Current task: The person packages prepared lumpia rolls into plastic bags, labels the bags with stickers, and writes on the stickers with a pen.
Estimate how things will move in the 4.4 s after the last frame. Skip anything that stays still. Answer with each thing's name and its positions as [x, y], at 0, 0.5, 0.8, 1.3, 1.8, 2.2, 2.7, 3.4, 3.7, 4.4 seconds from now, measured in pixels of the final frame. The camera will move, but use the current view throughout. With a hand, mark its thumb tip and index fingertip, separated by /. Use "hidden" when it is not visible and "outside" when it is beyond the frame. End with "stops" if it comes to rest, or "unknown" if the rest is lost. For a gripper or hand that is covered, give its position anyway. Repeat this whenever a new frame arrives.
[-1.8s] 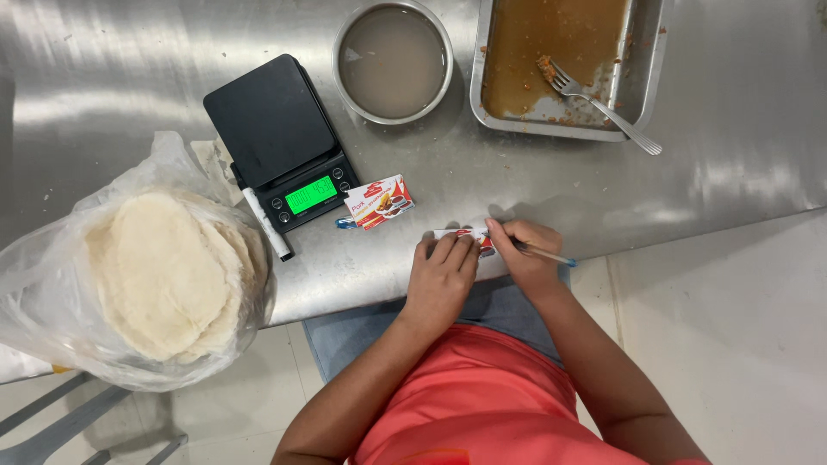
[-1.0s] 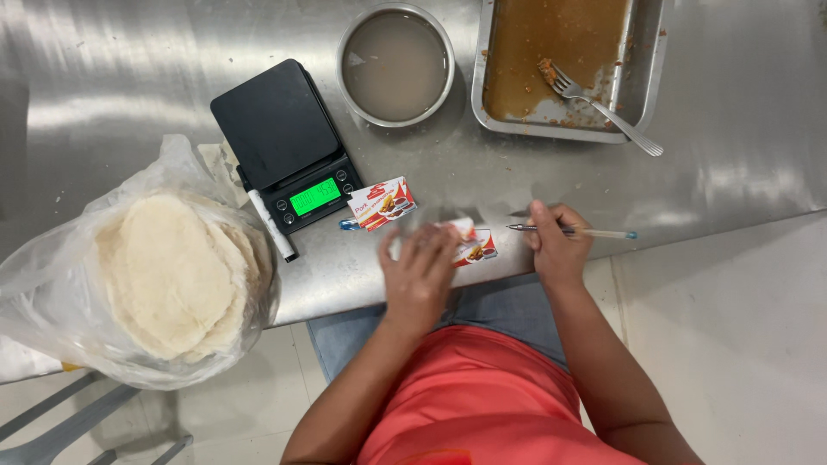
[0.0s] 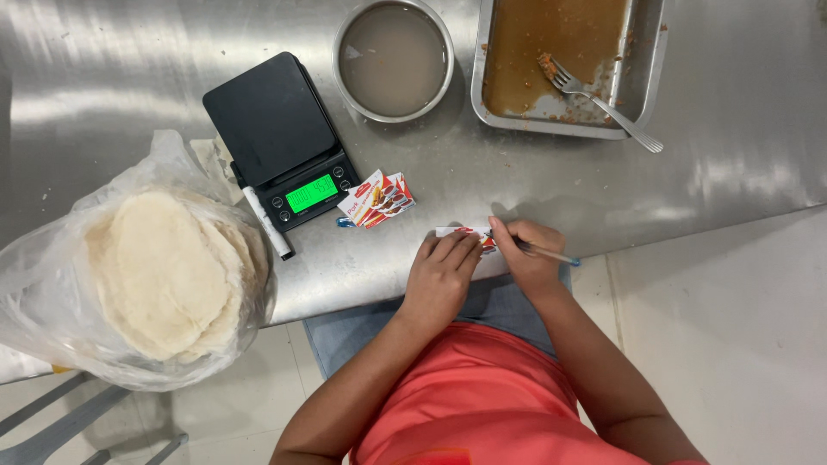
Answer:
ballpoint pen: [538, 251] [540, 249] [539, 248] [565, 239] [568, 236] [538, 243] [527, 248] [527, 248] [526, 248] [548, 239]
red and white label: [467, 240] [467, 240] [467, 240] [465, 241] [360, 194] [359, 196] [359, 196] [359, 196] [359, 196] hidden
red and white label: hidden hidden hidden hidden [463, 237] [463, 237] [463, 237] [463, 237] [463, 237] [371, 201]
left hand: [481, 256]/[484, 245] [475, 255]/[484, 243] [475, 253]/[485, 242] [475, 255]/[486, 244] [388, 220]/[388, 204] [468, 254]/[475, 237] [465, 258]/[474, 242] [464, 258]/[473, 242] [464, 258]/[473, 242] [377, 210]/[385, 195]
right hand: [492, 220]/[499, 239] [492, 219]/[501, 239] [494, 220]/[502, 240] [524, 206]/[521, 230] [530, 203]/[526, 230] [496, 210]/[501, 229] [478, 217]/[487, 235] [483, 217]/[491, 235] [482, 216]/[490, 234] [509, 205]/[506, 227]

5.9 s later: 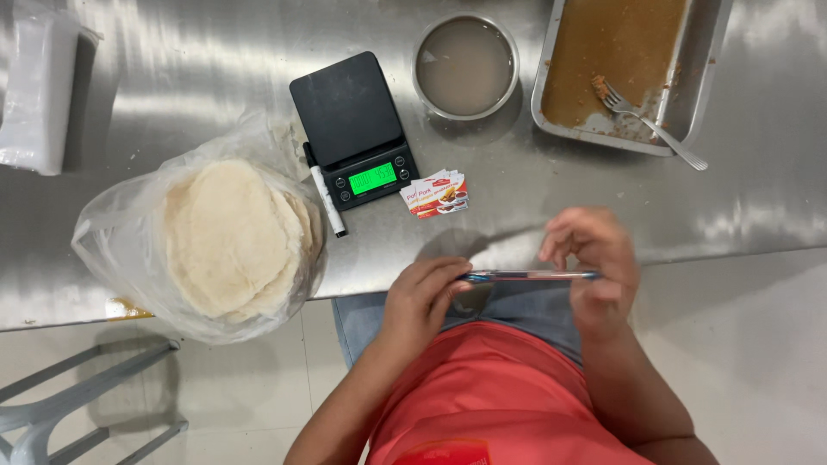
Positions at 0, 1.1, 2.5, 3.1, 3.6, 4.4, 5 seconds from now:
ballpoint pen: [532, 275] [298, 166] [311, 197] [311, 197] hidden hidden hidden
blue pen cap: [478, 276] [296, 161] [291, 165] [291, 165] hidden hidden hidden
stack of red and white labels: [437, 195] [412, 199] [438, 232] [428, 203] outside outside outside
red and white label: hidden hidden hidden [447, 199] outside outside outside
left hand: [468, 282]/[471, 266] [314, 178]/[288, 167] [436, 214]/[448, 205] [450, 173]/[445, 180] outside outside outside
right hand: [601, 293]/[561, 223] [425, 186]/[403, 162] [431, 239]/[448, 202] [452, 192]/[459, 187] outside outside outside

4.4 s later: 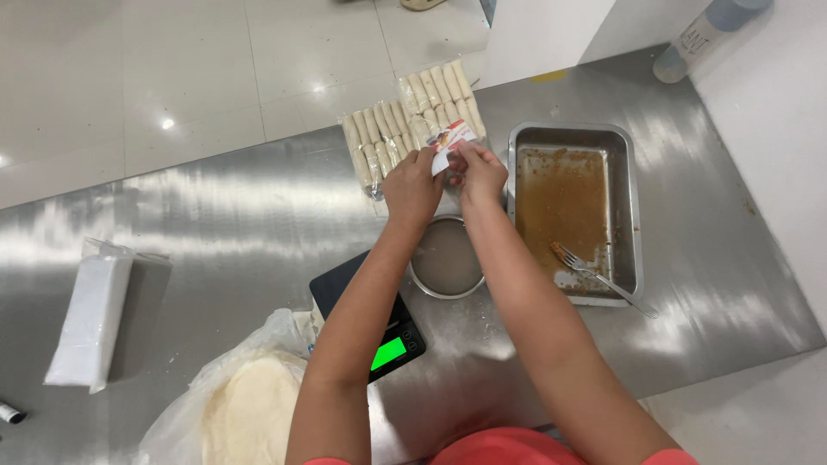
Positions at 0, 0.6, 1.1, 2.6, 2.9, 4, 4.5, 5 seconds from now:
stack of red and white labels: [438, 164] [439, 161] [436, 161] [391, 199] [414, 139] [374, 213] [386, 190] [385, 184]
red and white label: [451, 137] [442, 120] stops
red and white label: hidden hidden hidden hidden hidden [386, 198] [409, 208] [398, 170]
left hand: [441, 168]/[432, 159] [446, 165]/[439, 161] [441, 167]/[437, 166] [399, 186]/[407, 181] [436, 147]/[424, 134] [381, 190]/[380, 193] [383, 197]/[375, 188] [383, 187]/[381, 176]
right hand: [459, 142]/[462, 145] [450, 129]/[456, 126] [451, 122]/[459, 115] [477, 147]/[475, 139] [474, 110]/[463, 102] [387, 193]/[396, 190] [412, 205]/[417, 205] [399, 173]/[401, 175]

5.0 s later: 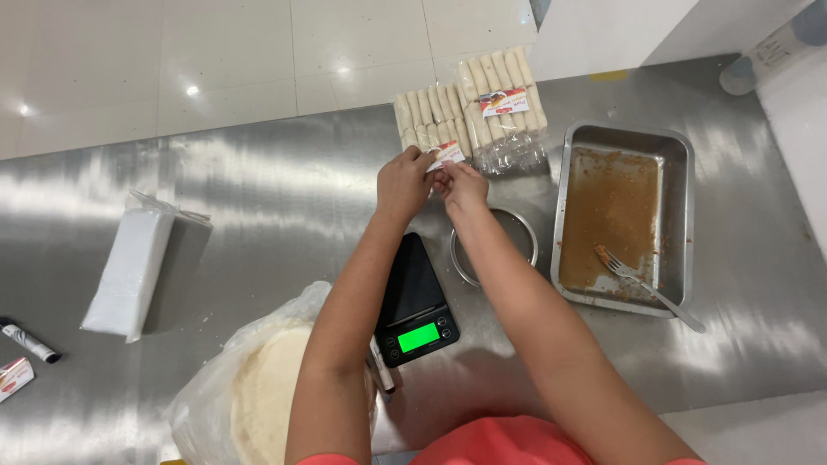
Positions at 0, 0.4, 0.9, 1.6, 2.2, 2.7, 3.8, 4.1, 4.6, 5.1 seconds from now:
stack of red and white labels: [435, 169] [436, 164] [402, 149] [374, 185] [407, 192] hidden [423, 165] [424, 163] [421, 164] [427, 170]
red and white label: [445, 156] [436, 135] [433, 132] [359, 165] stops
red and white label: hidden hidden hidden hidden [446, 176] [448, 190] [442, 150] [439, 143] [437, 148] [445, 151]
clear bag of lumpia rolls: [432, 125] [430, 125] [429, 127] [357, 167] stops
left hand: [432, 172]/[432, 161] [436, 170]/[438, 161] [423, 146]/[398, 151] [375, 164]/[363, 166] [425, 182]/[418, 176] [430, 188]/[426, 176] [432, 168]/[427, 169] [434, 166]/[429, 168] [437, 168]/[432, 162] [441, 171]/[436, 169]
right hand: [444, 160]/[446, 163] [437, 136]/[439, 143] [443, 156]/[441, 156] [413, 203]/[407, 195] [438, 173]/[446, 177] [449, 193]/[460, 188] [436, 154]/[439, 160] [428, 139]/[431, 141] [450, 155]/[451, 152] [449, 162]/[441, 164]

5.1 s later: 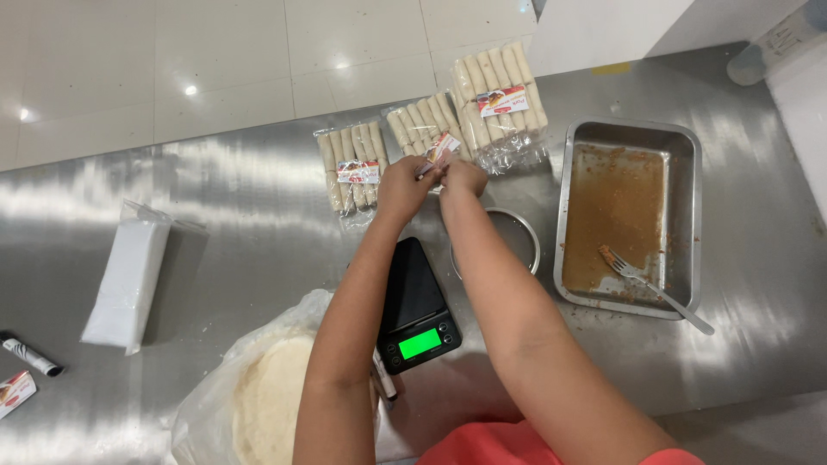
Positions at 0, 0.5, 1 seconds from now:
left hand: [438, 171]/[433, 169] [437, 174]/[434, 168] [420, 163]/[406, 173]
right hand: [447, 159]/[439, 162] [434, 145]/[438, 161] [439, 161]/[439, 161]

